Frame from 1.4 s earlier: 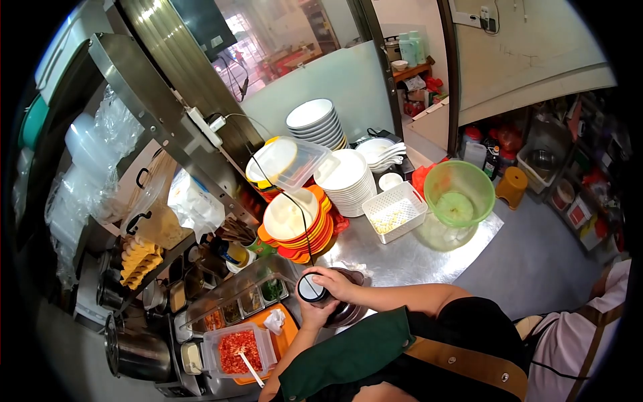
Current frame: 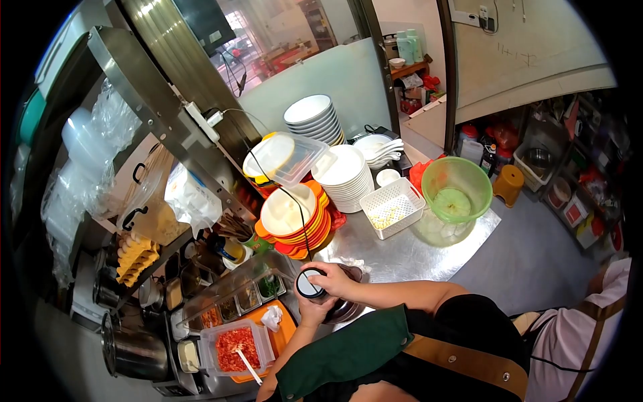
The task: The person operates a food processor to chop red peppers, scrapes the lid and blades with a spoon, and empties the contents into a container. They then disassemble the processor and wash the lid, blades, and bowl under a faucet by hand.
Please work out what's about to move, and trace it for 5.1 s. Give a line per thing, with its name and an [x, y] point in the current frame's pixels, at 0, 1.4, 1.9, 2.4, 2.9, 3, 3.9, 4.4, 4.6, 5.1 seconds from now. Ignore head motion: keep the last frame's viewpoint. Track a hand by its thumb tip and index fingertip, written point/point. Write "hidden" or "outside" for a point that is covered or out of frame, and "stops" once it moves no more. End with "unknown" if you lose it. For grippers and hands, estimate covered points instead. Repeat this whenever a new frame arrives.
right hand: [310, 280]/[302, 271] [313, 280]/[306, 269] [312, 280]/[307, 269] [313, 280]/[307, 269] [312, 276]/[308, 270] [312, 276]/[307, 270] [313, 279]/[308, 269] [312, 280]/[307, 270] [311, 279]/[307, 269] [313, 293]/[307, 265]

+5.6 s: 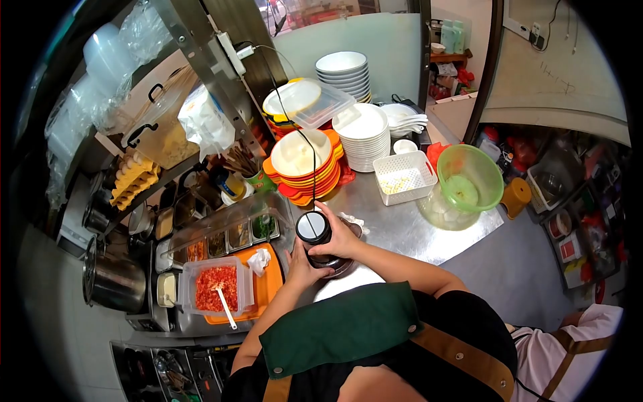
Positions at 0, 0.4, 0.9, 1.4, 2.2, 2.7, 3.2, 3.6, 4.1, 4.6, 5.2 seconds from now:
black and steel food processor motor unit with cord: [314, 232] [314, 233] [313, 233] [344, 208] [389, 200] [385, 205] [373, 211] [374, 209] [366, 200] [358, 205] [356, 204]
round translucent brown food processor lid: [330, 254] [330, 254] [330, 254] [326, 246] [311, 221] [271, 225] [269, 226] [247, 236] [217, 261] [169, 297] [172, 298]
left hand: [331, 272]/[301, 232] [333, 271]/[291, 234] [333, 271]/[291, 233] [334, 276]/[317, 242] [303, 251]/[301, 228] [255, 242]/[254, 226] [241, 241]/[249, 227] [216, 254]/[229, 239] [194, 284]/[198, 269] [159, 322]/[158, 307] [154, 317]/[158, 303]
right hand: [312, 254]/[318, 203] [309, 253]/[315, 211] [309, 248]/[315, 211] [334, 218]/[349, 180] [375, 205]/[396, 178] [374, 214]/[387, 185] [367, 220]/[374, 191] [368, 218]/[374, 189] [360, 209]/[367, 181] [346, 206]/[347, 190] [224, 318]/[217, 310]

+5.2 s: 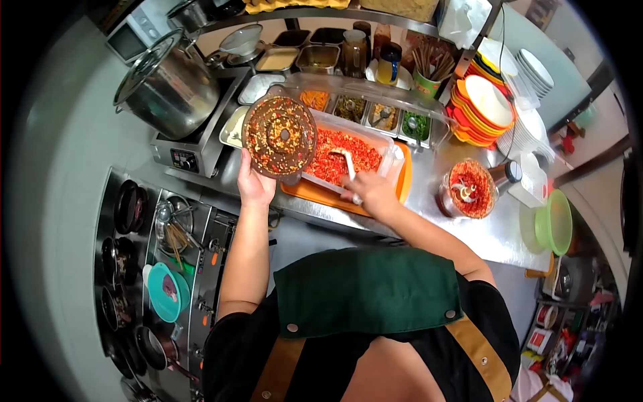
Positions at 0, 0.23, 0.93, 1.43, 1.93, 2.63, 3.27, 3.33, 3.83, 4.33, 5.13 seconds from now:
round translucent brown food processor lid: [280, 136] [286, 129] [312, 123] [318, 118] [323, 117] [336, 125] [334, 117] [335, 119] [340, 126] [331, 122] [330, 117]
white long-handled spoon: [351, 171] [368, 164] [352, 156] [360, 155] [380, 151] [381, 114] [367, 152] [375, 140] [357, 161] [383, 129] [367, 161]
left hand: [242, 148]/[259, 132] [250, 139]/[266, 126] [280, 121]/[294, 113] [288, 117]/[300, 106] [298, 120]/[305, 106] [312, 126]/[319, 111] [311, 107]/[320, 96] [311, 107]/[322, 97] [317, 107]/[329, 103] [299, 104]/[316, 102] [298, 102]/[316, 100]
right hand: [350, 197]/[348, 183] [371, 183]/[370, 168] [369, 184]/[362, 171] [376, 183]/[370, 171] [391, 175]/[386, 165] [397, 113]/[394, 117] [391, 185]/[381, 174] [394, 171]/[385, 160] [393, 182]/[377, 176] [396, 155]/[391, 144] [391, 182]/[379, 173]

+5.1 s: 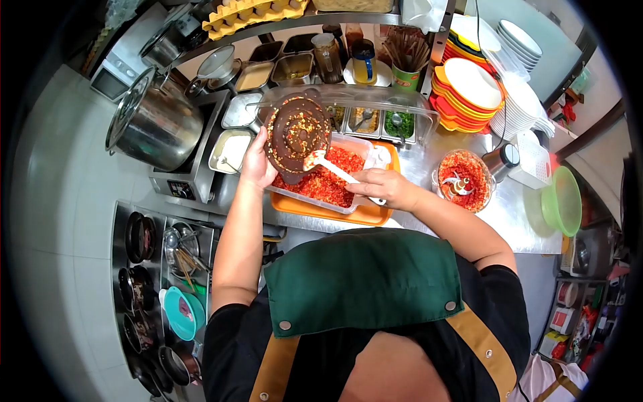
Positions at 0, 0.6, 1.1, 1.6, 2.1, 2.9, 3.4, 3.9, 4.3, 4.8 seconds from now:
round translucent brown food processor lid: [298, 135] [303, 136] [297, 134] [298, 130] [293, 136] [307, 144] [305, 141] [304, 139] [297, 140] [297, 141]
white long-handled spoon: [341, 174] [344, 167] [363, 149] [341, 170] [352, 134] [317, 147] [334, 185] [339, 159] [350, 154] [342, 169]
left hand: [263, 127]/[283, 120] [272, 128]/[287, 119] [260, 134]/[275, 122] [277, 141]/[281, 120] [258, 132]/[277, 120] [265, 117]/[299, 121] [267, 115]/[298, 119] [272, 119]/[293, 121] [262, 122]/[284, 121] [266, 123]/[285, 119]
right hand: [367, 192]/[352, 186] [362, 188]/[353, 179] [374, 155]/[374, 152] [353, 174]/[352, 172] [372, 159]/[367, 149] [354, 175]/[336, 168] [374, 201]/[353, 198] [369, 182]/[357, 173] [370, 175]/[360, 169] [366, 189]/[352, 180]

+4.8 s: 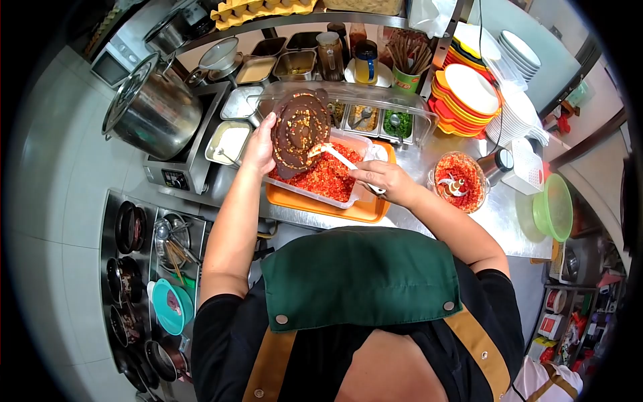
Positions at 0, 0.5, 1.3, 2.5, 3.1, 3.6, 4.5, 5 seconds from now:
round translucent brown food processor lid: [300, 133] [301, 134] [272, 125] [328, 140] [506, 200] [503, 219] hidden hidden
white long-handled spoon: [345, 162] [347, 167] [362, 169] hidden [353, 171] stops
left hand: [271, 112]/[289, 111] [268, 113]/[288, 114] [236, 124]/[252, 113] [283, 137]/[303, 130] [490, 170]/[491, 169] [513, 13]/[508, 9] outside outside
right hand: [366, 183]/[354, 173] [376, 186]/[356, 179] [376, 194]/[368, 186] [428, 203]/[423, 191] [521, 229]/[515, 235] [512, 240]/[508, 242] outside outside

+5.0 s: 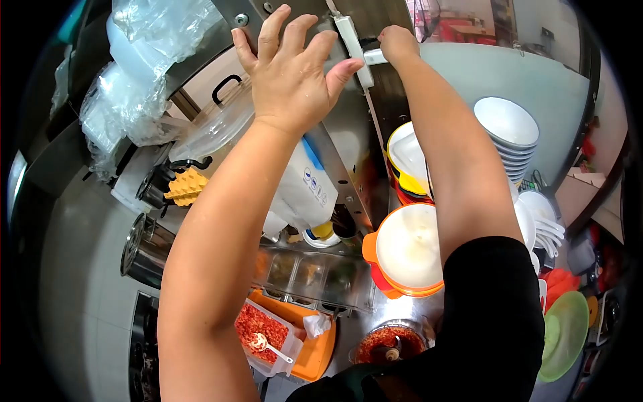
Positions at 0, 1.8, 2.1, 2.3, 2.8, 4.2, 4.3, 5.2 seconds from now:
black and steel food processor motor unit with cord: hidden hidden [454, 296] [479, 280] [538, 270] hidden hidden hidden

